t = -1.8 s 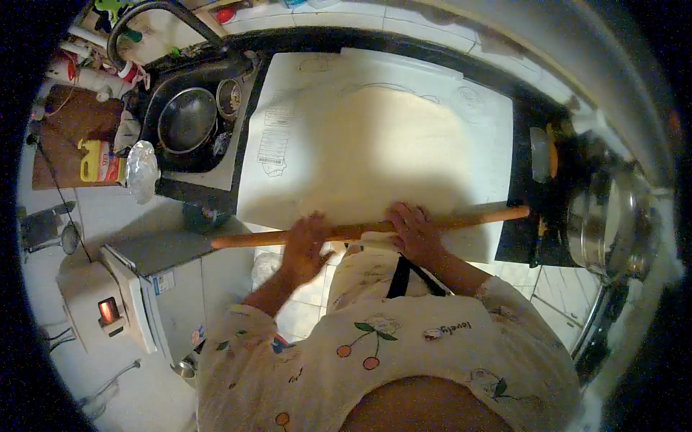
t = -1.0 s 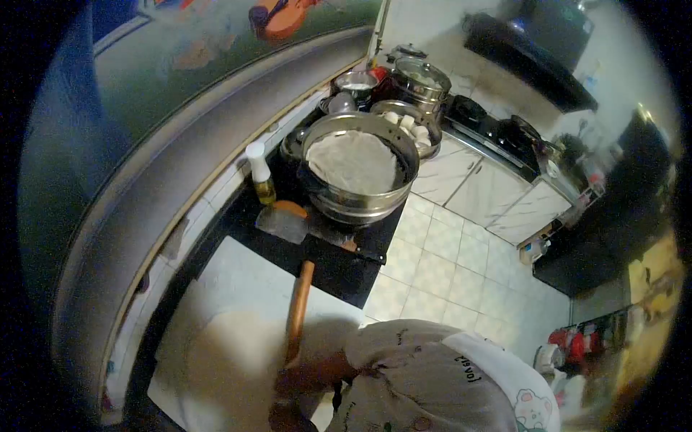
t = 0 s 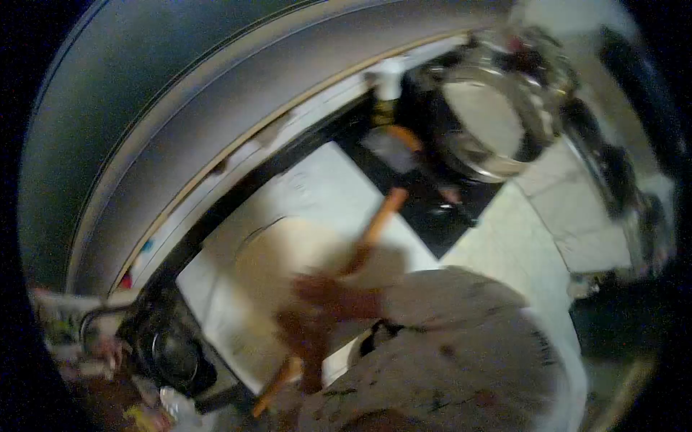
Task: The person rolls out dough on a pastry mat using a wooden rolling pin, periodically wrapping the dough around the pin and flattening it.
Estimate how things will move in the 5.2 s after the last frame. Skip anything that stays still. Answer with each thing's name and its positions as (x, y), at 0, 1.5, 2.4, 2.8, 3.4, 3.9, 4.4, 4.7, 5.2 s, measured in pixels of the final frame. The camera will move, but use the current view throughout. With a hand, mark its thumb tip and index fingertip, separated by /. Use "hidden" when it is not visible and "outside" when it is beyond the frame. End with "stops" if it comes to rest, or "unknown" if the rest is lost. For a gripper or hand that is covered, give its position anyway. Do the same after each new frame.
long wooden rolling pin: (321, 306) (260, 282) (327, 327) (300, 311) (294, 306) (286, 303) (251, 279) (249, 257) (266, 293)
large sheet of dough: (290, 279) (192, 298) (279, 334) (239, 325) (231, 329) (218, 329) (184, 303) (193, 274) (199, 298)
left hand: (330, 328)/(296, 318) (249, 310)/(217, 303) (285, 363)/(280, 364) (256, 345)/(237, 340) (253, 338)/(228, 334) (242, 335)/(217, 334) (231, 324)/(213, 319) (213, 297)/(208, 297) (240, 328)/(225, 325)
right hand: (297, 309)/(282, 287) (276, 232)/(265, 208) (351, 248)/(360, 241) (322, 229)/(324, 212) (321, 219)/(317, 195) (315, 212)/(316, 188) (295, 195)/(299, 189) (288, 179)/(302, 178) (334, 235)/(331, 222)

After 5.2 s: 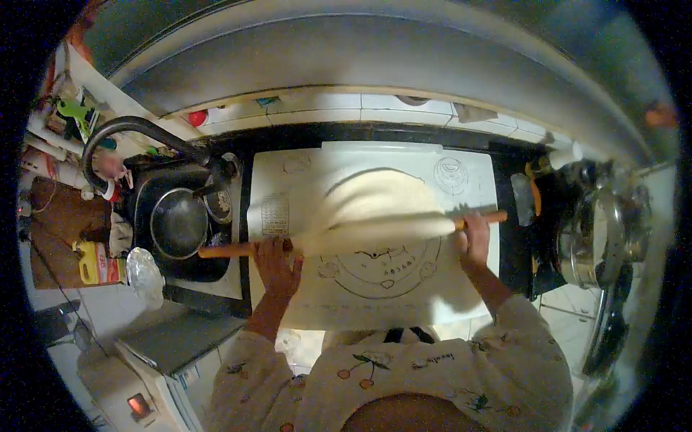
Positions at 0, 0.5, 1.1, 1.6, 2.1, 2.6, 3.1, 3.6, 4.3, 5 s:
long wooden rolling pin: (362, 234) (356, 287) (378, 323) (367, 305) (339, 338) (322, 398) outside outside (369, 415) (380, 288)
large sheet of dough: (373, 214) (363, 263) (393, 283) (403, 229) (364, 371) stops
left hand: (298, 248)/(280, 234) (385, 304)/(380, 276) (381, 326)/(381, 312) (384, 302)/(383, 291) (365, 339)/(365, 325) (347, 384)/(343, 384) (391, 430)/(387, 428) outside (373, 412)/(361, 407) (367, 293)/(348, 270)
right hand: (461, 228)/(465, 216) (378, 185)/(380, 161) (398, 169)/(398, 163) (454, 153)/(454, 146) (382, 275)/(375, 254) (351, 362)/(343, 349) (370, 356)/(363, 343) outside (407, 402)/(391, 392) (439, 281)/(440, 258)

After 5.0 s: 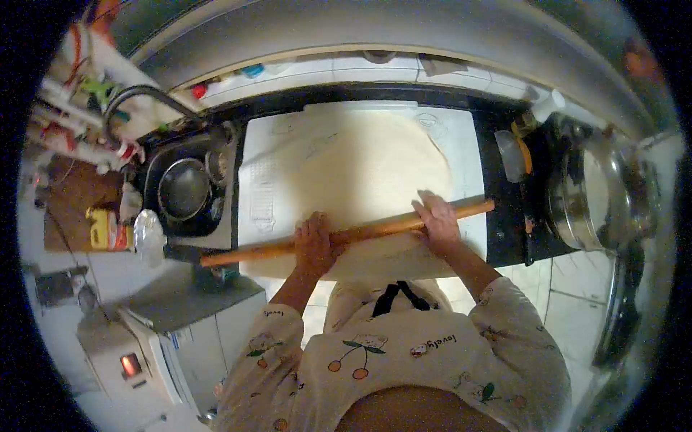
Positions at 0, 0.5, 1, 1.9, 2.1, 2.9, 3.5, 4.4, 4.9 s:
long wooden rolling pin: (355, 234) (358, 246) (353, 242) (338, 235) (346, 233) (354, 227) (346, 213) (337, 235) (338, 232)
large sheet of dough: (362, 189) (370, 187) (361, 185) (344, 191) (344, 191) (345, 188) (348, 179) (333, 191) (331, 191)
left hand: (345, 243)/(325, 217) (343, 260)/(325, 226) (347, 259)/(326, 222) (358, 248)/(356, 231) (363, 253)/(364, 234) (384, 239)/(385, 223) (399, 240)/(398, 220) (307, 301)/(303, 301) (251, 348)/(242, 345)
right hand: (416, 229)/(412, 201) (419, 239)/(429, 213) (422, 239)/(433, 212) (416, 248)/(402, 248) (402, 237)/(397, 243) (385, 219)/(391, 205) (377, 205)/(378, 183) (364, 229)/(358, 207) (344, 240)/(335, 217)

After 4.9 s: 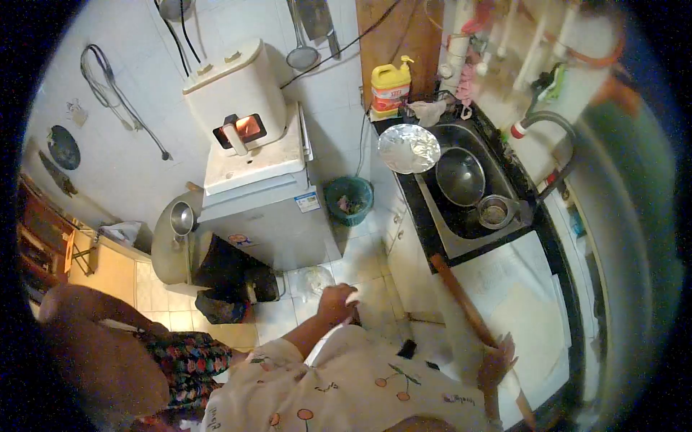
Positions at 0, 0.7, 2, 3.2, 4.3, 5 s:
long wooden rolling pin: (492, 343) (493, 346) hidden hidden (509, 355) (509, 355)
air fryer basket with handle: (240, 131) (240, 131) (240, 131) (238, 149) (246, 143) (234, 141)
left hand: (356, 304)/(354, 292) (289, 272)/(287, 262) (250, 149)/(227, 144) (240, 183)/(232, 186) (264, 179)/(247, 181) (248, 185)/(238, 188)
right hand: (489, 350)/(503, 336) (479, 325)/(487, 317) (319, 126)/(332, 90) (240, 83)/(247, 43) (249, 77)/(260, 38) (260, 75)/(267, 51)

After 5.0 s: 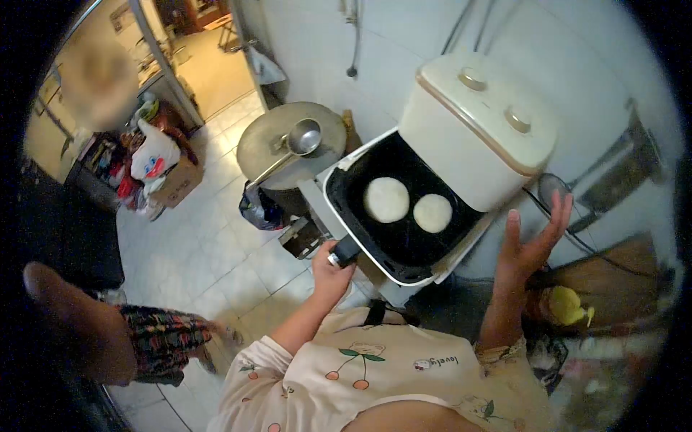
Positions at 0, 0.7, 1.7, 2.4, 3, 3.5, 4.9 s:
air fryer basket with handle: (398, 211) (428, 193) (429, 198) stops
left hand: (355, 258)/(345, 249) (420, 202)/(415, 191) (355, 394)/(370, 397) outside outside outside outside
right hand: (514, 211)/(557, 193) (547, 262)/(597, 260) outside outside outside outside outside

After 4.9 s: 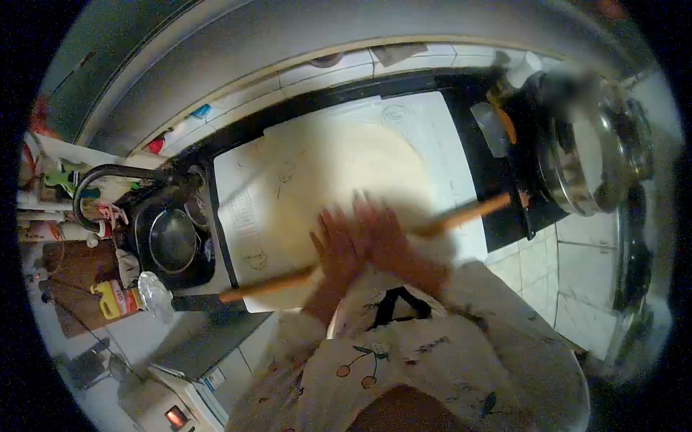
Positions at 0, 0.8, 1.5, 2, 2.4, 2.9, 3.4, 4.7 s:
long wooden rolling pin: (370, 251) (350, 226) (344, 203) (332, 182) (350, 217) (357, 251) (352, 236) (339, 234)
large sheet of dough: (351, 194) (337, 186) (330, 173) (324, 168) (340, 206) (342, 247) (337, 229) (315, 196)
left hand: (360, 236)/(341, 212) (320, 234)/(295, 210) (299, 207)/(269, 185) (260, 202)/(246, 192) (272, 241)/(266, 243) (276, 263)/(259, 245) (262, 240)/(240, 226) (347, 233)/(332, 204)
right hand: (360, 243)/(360, 214) (382, 203)/(381, 167) (378, 160)/(389, 126) (403, 140)/(411, 125) (425, 176)/(431, 174) (426, 184)/(428, 167) (421, 161)/(426, 141) (351, 152)/(354, 130)

